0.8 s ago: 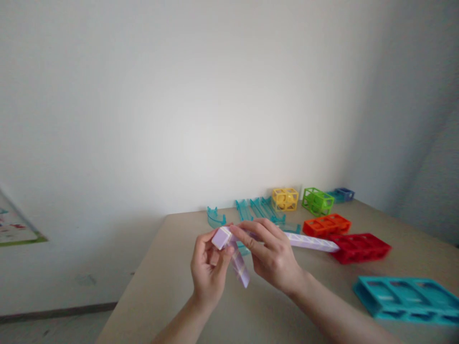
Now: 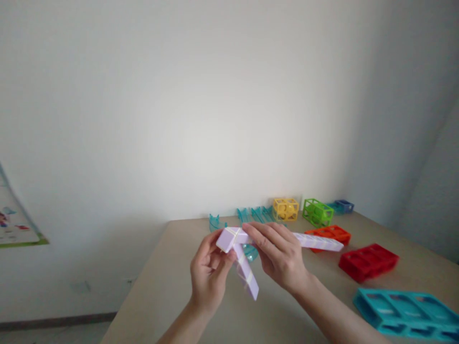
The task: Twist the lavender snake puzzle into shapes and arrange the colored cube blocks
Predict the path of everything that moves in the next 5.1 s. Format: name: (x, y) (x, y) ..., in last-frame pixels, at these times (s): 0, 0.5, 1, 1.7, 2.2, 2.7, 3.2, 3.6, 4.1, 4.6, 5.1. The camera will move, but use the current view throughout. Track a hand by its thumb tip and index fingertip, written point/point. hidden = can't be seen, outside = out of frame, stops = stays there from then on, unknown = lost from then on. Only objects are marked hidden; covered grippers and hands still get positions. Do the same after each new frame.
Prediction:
lavender snake puzzle: (245, 237) (222, 230) (235, 260) (240, 268) (240, 272) (237, 270) (231, 266) (232, 262) (233, 229) (244, 248) (243, 255)
left hand: (233, 250)/(224, 231) (217, 234)/(211, 219) (221, 241)/(212, 218) (234, 243)/(236, 243) (232, 246)/(229, 242) (232, 244)/(236, 244) (228, 238)/(227, 242) (226, 239)/(228, 252) (208, 228)/(212, 234) (234, 246)/(245, 252) (237, 250)/(251, 263)
right hand: (257, 240)/(245, 225) (230, 240)/(220, 221) (227, 232)/(215, 233) (238, 248)/(234, 237) (240, 252)/(230, 253) (237, 248)/(236, 241) (224, 264)/(222, 250) (228, 260)/(219, 257) (241, 247)/(234, 237) (256, 230)/(247, 243) (242, 238)/(244, 251)

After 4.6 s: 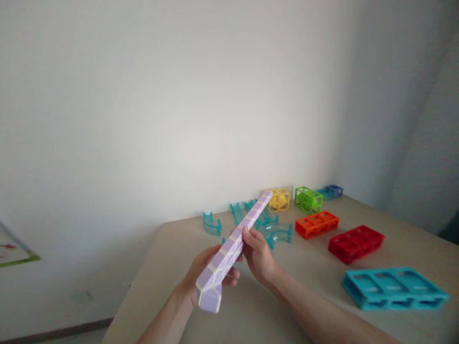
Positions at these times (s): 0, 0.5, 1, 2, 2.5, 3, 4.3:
left hand: (223, 244)/(235, 248) (226, 248)/(240, 259) (226, 248)/(242, 262) (231, 254)/(236, 254) (224, 242)/(229, 238) (223, 240)/(226, 245) (222, 240)/(227, 246)
right hand: (243, 226)/(235, 240) (230, 235)/(234, 248) (227, 235)/(234, 246) (235, 234)/(234, 242) (235, 236)/(233, 234) (233, 240)/(234, 236) (238, 250)/(229, 243)

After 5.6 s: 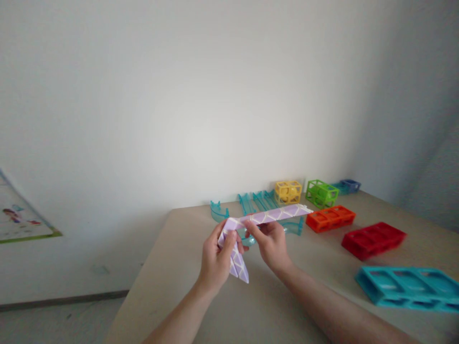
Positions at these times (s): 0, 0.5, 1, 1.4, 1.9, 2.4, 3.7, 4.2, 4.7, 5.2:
lavender snake puzzle: (237, 226) (233, 231) (239, 234) (240, 242) (238, 244) (238, 255) (232, 252) (234, 259) stops
left hand: (235, 231)/(238, 226) (235, 230)/(238, 244) (230, 226)/(237, 242) (223, 221)/(235, 227) (224, 222)/(231, 230) (222, 219)/(231, 225) (220, 218)/(226, 230) (222, 222)/(223, 239) (223, 229)/(230, 230) (222, 224)/(229, 232)
right hand: (246, 220)/(246, 225) (242, 229)/(242, 230) (242, 236)/(240, 229) (242, 242)/(233, 233) (241, 246)/(233, 229) (240, 247)/(226, 237) (232, 247)/(227, 240) (230, 245)/(241, 256) (236, 235)/(236, 259) (233, 232)/(229, 259)

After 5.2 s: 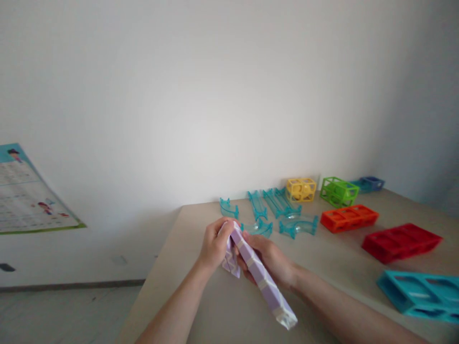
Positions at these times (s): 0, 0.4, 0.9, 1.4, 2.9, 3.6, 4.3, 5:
lavender snake puzzle: (245, 254) (247, 255) (238, 254) (237, 249) (252, 249) (255, 246) (257, 240) (243, 250)
left hand: (232, 221)/(238, 228) (229, 225)/(239, 231) (218, 221)/(230, 226) (222, 221)/(233, 225) (237, 229)/(244, 217) unknown
right hand: (243, 229)/(239, 255) (242, 233)/(238, 254) (239, 238)/(253, 270) (233, 247)/(248, 270) (248, 221)/(247, 249) (252, 218)/(245, 244) (252, 224)/(248, 238) (246, 235)/(242, 248)

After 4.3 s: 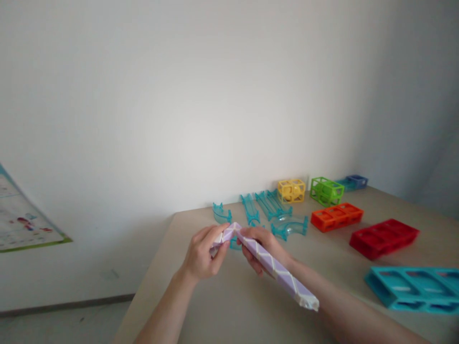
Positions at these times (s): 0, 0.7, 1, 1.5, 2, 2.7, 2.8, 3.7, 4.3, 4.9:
lavender snake puzzle: (247, 245) (233, 256) (232, 255) (236, 255) (227, 233) (226, 235) (226, 235) (229, 235) (230, 234) (232, 242)
left hand: (225, 244)/(230, 227) (222, 232)/(226, 226) (222, 230)/(229, 229) (226, 229)/(233, 231) (221, 223)/(226, 228) (225, 227)/(227, 221) (226, 228)/(226, 222) (226, 239)/(229, 230) (230, 240)/(230, 230) (229, 244)/(229, 238)
right hand: (242, 229)/(238, 244) (235, 242)/(233, 255) (235, 240)/(231, 252) (235, 244)/(242, 247) (240, 238)/(232, 227) (244, 233)/(231, 218) (244, 233)/(231, 219) (243, 236)/(238, 228) (240, 236)/(237, 229) (243, 244)/(236, 240)

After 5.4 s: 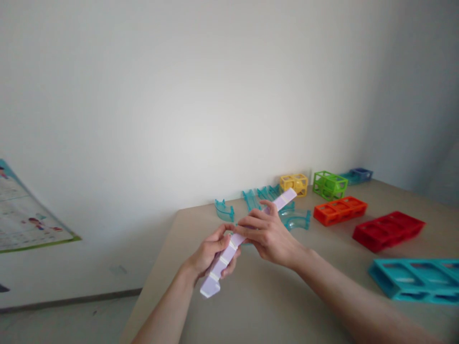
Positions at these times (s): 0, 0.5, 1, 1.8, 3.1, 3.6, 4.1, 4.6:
lavender snake puzzle: (236, 241) (236, 244) (241, 240) (241, 233) (242, 233) (238, 233) (230, 235) (227, 242)
left hand: (230, 235)/(235, 233) (228, 238)/(240, 245) (249, 248)/(246, 236) (239, 228)/(246, 237) (235, 223)/(240, 228) (231, 222)/(236, 228) (228, 219)/(234, 224) (224, 218)/(228, 223)
right hand: (243, 235)/(229, 229) (245, 233)/(228, 233) (239, 223)/(242, 224) (244, 225)/(243, 219) (242, 230)/(248, 232) (252, 213)/(249, 234) (244, 222)/(235, 215) (234, 233)/(232, 227)

